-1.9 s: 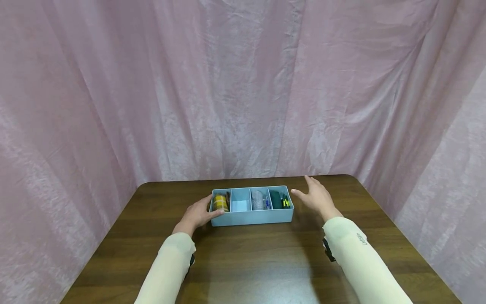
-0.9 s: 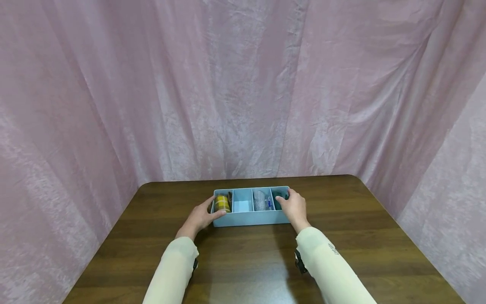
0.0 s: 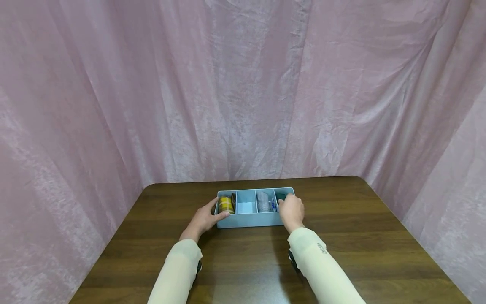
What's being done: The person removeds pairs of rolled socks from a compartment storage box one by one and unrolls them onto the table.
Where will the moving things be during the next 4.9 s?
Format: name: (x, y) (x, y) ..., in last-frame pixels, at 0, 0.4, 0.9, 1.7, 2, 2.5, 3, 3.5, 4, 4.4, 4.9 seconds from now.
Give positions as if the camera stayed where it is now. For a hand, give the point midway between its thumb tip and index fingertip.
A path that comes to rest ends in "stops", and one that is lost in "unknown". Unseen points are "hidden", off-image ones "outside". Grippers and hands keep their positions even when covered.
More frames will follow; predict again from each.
dark green sock with yellow trim: (281, 197) (280, 197) (280, 195) (281, 196) (281, 191) (276, 190) (274, 189) (274, 191) (273, 191) (276, 192) (281, 189)
dark green sock with yellow trim: (281, 197) (280, 197) (280, 195) (281, 196) (281, 191) (276, 190) (274, 189) (274, 191) (273, 191) (276, 192) (281, 189)
right hand: (279, 202) (280, 204) (280, 204) (281, 205) (282, 199) (276, 189) (274, 191) (274, 191) (277, 190) (276, 195) (283, 187)

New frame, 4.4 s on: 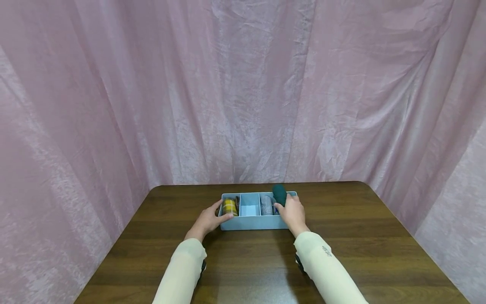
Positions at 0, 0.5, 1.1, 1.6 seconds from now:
dark green sock with yellow trim: (279, 194) (284, 192) (276, 186) (271, 187)
dark green sock with yellow trim: (279, 194) (284, 192) (276, 186) (271, 187)
right hand: (279, 198) (286, 190) (282, 182) (273, 189)

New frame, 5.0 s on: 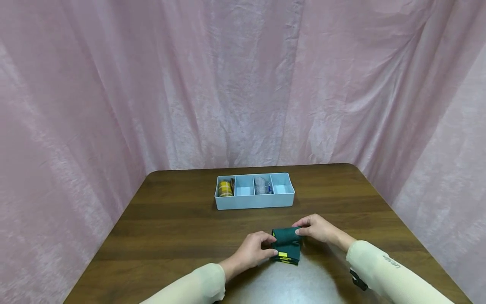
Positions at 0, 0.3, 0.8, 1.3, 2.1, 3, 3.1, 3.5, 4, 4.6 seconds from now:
left hand: (275, 246) (275, 250) (275, 254) (275, 253) (276, 254) (276, 257) (276, 258) (276, 258) (277, 260) (277, 262)
right hand: (290, 230) (290, 228) (289, 229) (288, 228) (286, 223) (284, 224) (284, 224) (283, 219) (286, 224) (289, 218)

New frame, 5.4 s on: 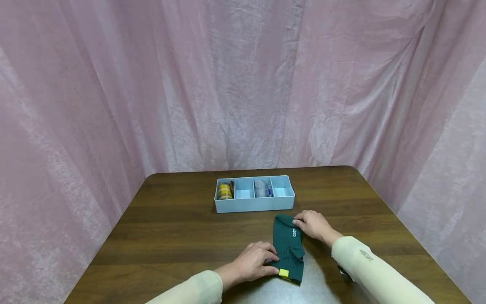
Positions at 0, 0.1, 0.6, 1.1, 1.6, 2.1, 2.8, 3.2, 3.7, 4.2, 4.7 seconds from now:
dark green sock with yellow trim: (289, 247) (288, 247) (288, 246) (289, 249) (288, 248) (289, 249) (285, 246) (285, 245) (281, 242) stops
dark green sock with yellow trim: (289, 247) (288, 247) (288, 246) (289, 249) (288, 248) (289, 249) (285, 247) (285, 248) (281, 246) stops
left hand: (277, 265) (277, 265) (277, 267) (276, 270) (276, 270) (276, 269) (266, 257) (266, 263) (253, 249) (249, 237) (253, 240)
right hand: (291, 221) (292, 218) (290, 218) (292, 215) (286, 217) (292, 220) (296, 218) (297, 226) (304, 229) stops

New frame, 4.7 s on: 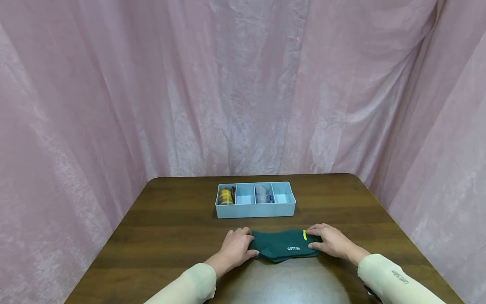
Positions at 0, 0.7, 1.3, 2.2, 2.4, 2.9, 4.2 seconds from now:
dark green sock with yellow trim: (281, 245) (282, 242) (284, 243) (287, 249) stops
left hand: (253, 246) (252, 231) (264, 238) (272, 234) (273, 235) (278, 240) (273, 238)
right hand: (304, 238) (305, 248) (301, 250) (296, 264) (293, 256) (291, 265) (287, 266)

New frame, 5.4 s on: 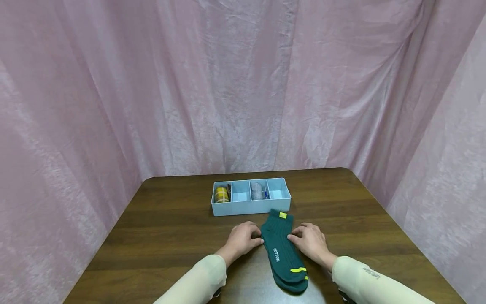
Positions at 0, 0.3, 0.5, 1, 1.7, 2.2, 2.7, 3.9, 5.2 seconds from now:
dark green sock with yellow trim: (283, 247) (283, 247) (283, 247) (283, 247) (288, 244) (295, 245) (314, 246) (316, 248) (317, 250)
left hand: (259, 237) (260, 237) (260, 237) (261, 238) (265, 238) (264, 238) (265, 239) (265, 239) (274, 243)
right hand: (288, 234) (288, 235) (288, 235) (290, 234) (293, 231) (303, 233) (320, 233) (298, 244) (297, 234)

